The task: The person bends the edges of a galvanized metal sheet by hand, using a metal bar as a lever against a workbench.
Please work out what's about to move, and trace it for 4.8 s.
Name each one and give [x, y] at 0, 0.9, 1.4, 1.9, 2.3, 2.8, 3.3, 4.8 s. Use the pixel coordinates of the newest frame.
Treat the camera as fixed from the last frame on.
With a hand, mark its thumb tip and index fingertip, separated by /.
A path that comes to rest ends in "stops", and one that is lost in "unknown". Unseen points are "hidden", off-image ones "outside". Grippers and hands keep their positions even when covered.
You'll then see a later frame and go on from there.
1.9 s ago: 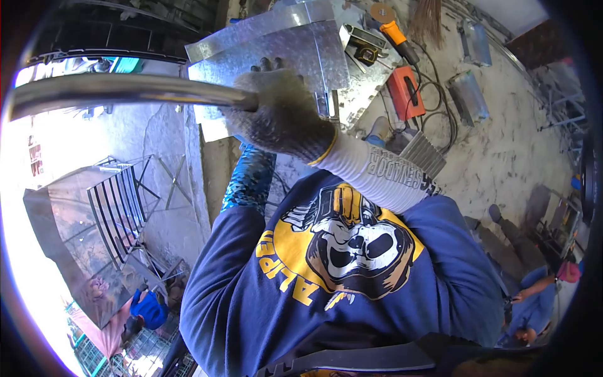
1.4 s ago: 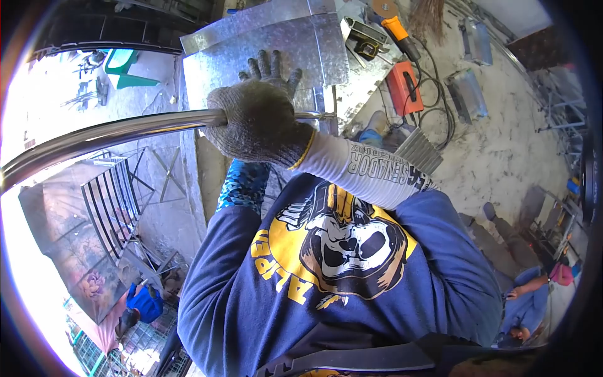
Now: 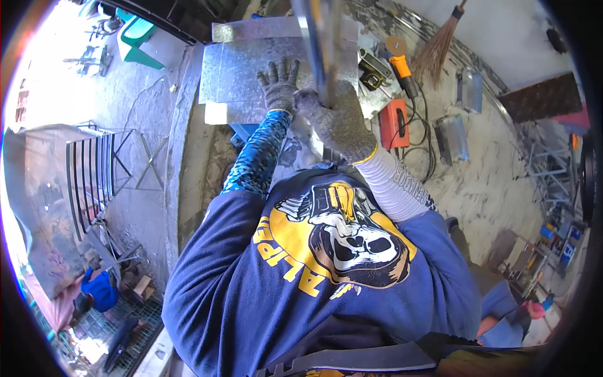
long steel bar with T-shaped bending head: [325, 90] [268, 124] [270, 110] [257, 114] [242, 107] [227, 109] [262, 102] [410, 95]
right hand: [287, 101]/[291, 99] [251, 127]/[265, 125] [246, 115]/[268, 109] [241, 117]/[256, 110] [222, 113]/[237, 103] [214, 119]/[226, 114] [242, 115]/[252, 107] [374, 89]/[372, 91]

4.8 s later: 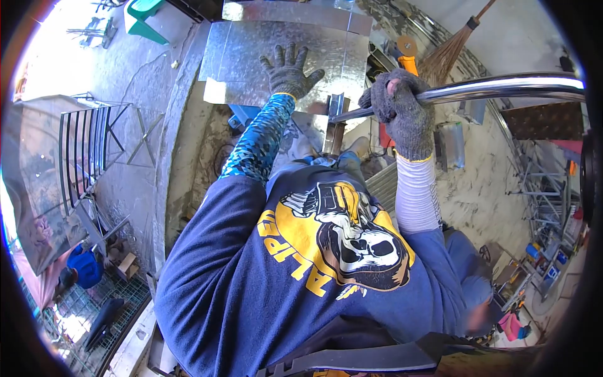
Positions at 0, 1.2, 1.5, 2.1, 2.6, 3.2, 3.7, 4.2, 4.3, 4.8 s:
long steel bar with T-shaped bending head: [424, 96] [407, 82] [382, 69] [470, 69] [471, 138] [492, 123] [473, 94] [460, 77] [463, 74] [458, 79]
galvanized metal sheet with notched flaps: [285, 57] [284, 55] [285, 57] [286, 57] [287, 57] [286, 60] [287, 69] [301, 65] [293, 60] [293, 60]
right hand: [388, 84]/[386, 86] [364, 79]/[359, 71] [337, 73]/[332, 63] unknown

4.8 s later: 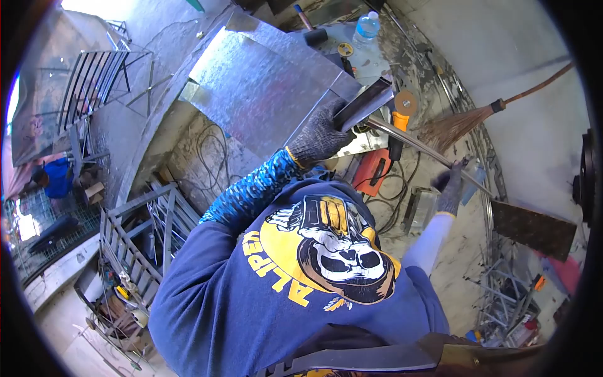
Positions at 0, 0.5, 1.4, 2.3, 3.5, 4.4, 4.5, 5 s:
long steel bar with T-shaped bending head: [441, 158] [432, 160] [435, 141] [435, 138] [423, 117] [430, 115] stops
left hand: [350, 133]/[353, 106] [354, 124]/[358, 110] [307, 110]/[291, 77] unknown
right hand: [453, 161]/[446, 166] [430, 165]/[438, 169] [434, 145]/[439, 150] [434, 141]/[438, 146] [421, 119]/[428, 125] [431, 122]/[436, 129] stops

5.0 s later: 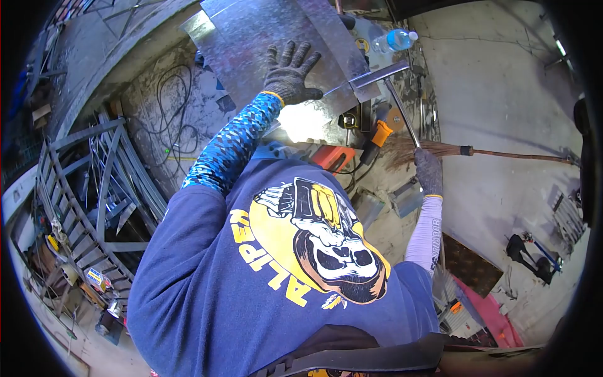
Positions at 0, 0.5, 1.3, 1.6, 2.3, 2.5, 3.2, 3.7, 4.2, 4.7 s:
long steel bar with T-shaped bending head: [418, 144] [419, 147] [420, 147] [421, 146] [419, 151] [419, 152] [421, 154] [422, 163] [427, 170] [432, 169]
right hand: [416, 150]/[418, 157] [418, 151]/[419, 158] [418, 150]/[418, 156] [420, 151]/[420, 158] [418, 157]/[416, 163] [418, 157]/[417, 163] [417, 158]/[421, 164] [418, 163]/[422, 173] [420, 164]/[427, 179] [417, 162]/[429, 162]

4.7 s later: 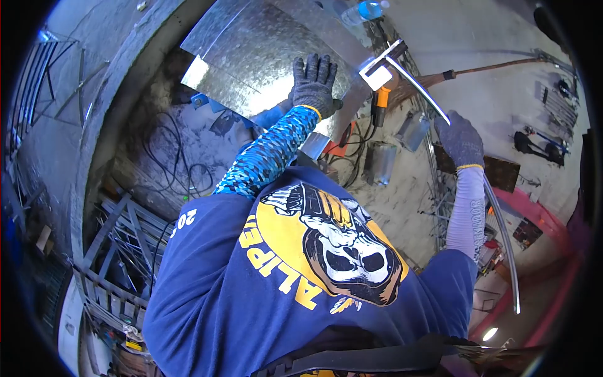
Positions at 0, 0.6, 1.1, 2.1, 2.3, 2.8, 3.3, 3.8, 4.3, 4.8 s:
long steel bar with T-shaped bending head: [452, 126] [460, 119] [458, 87] [420, 30] [414, 24] [450, 58] [515, 102] [470, 134] [458, 130] [411, 123]
galvanized metal sheet with notched flaps: hidden hidden [278, 57] [266, 54] [266, 54] [277, 59] [281, 57] [286, 62] [285, 66] [288, 67]
right hand: [441, 125]/[447, 121] [444, 110]/[444, 101] [439, 84]/[437, 78] [399, 48]/[393, 31] [394, 40]/[388, 26] [415, 51]/[411, 40] [493, 95]/[492, 85] [452, 119]/[448, 111] [443, 115]/[441, 105] [406, 119]/[405, 110]

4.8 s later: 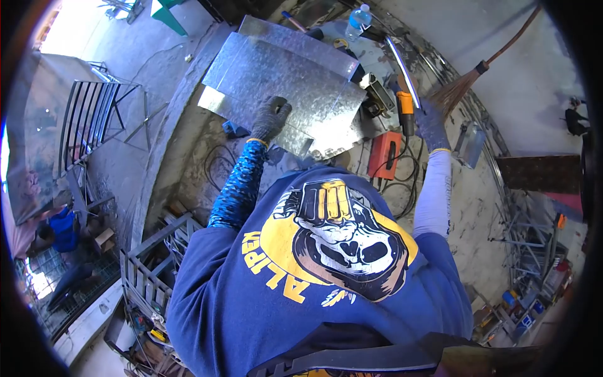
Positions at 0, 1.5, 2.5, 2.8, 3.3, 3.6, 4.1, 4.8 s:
long steel bar with T-shaped bending head: [423, 115] [419, 70] [227, 140] [220, 151] [219, 117] [184, 106] [211, 78] [228, 80]
galvanized metal sheet with notched flaps: [285, 88] [276, 86] [276, 86] [276, 86] [276, 86] [276, 86] [270, 81] [272, 74]
left hand: [290, 108]/[286, 103] [356, 87]/[351, 75] [126, 157]/[129, 151] [145, 160]/[150, 165] [198, 190]/[193, 192] [176, 180]/[175, 186] [189, 140]/[189, 143] [168, 140]/[166, 141]
right hand: [415, 111]/[413, 103] [413, 85]/[415, 71] [334, 136]/[337, 123] [254, 148]/[257, 139] [211, 78]/[195, 65] [209, 76]/[196, 61] [256, 85]/[258, 72] [248, 79]/[256, 70]

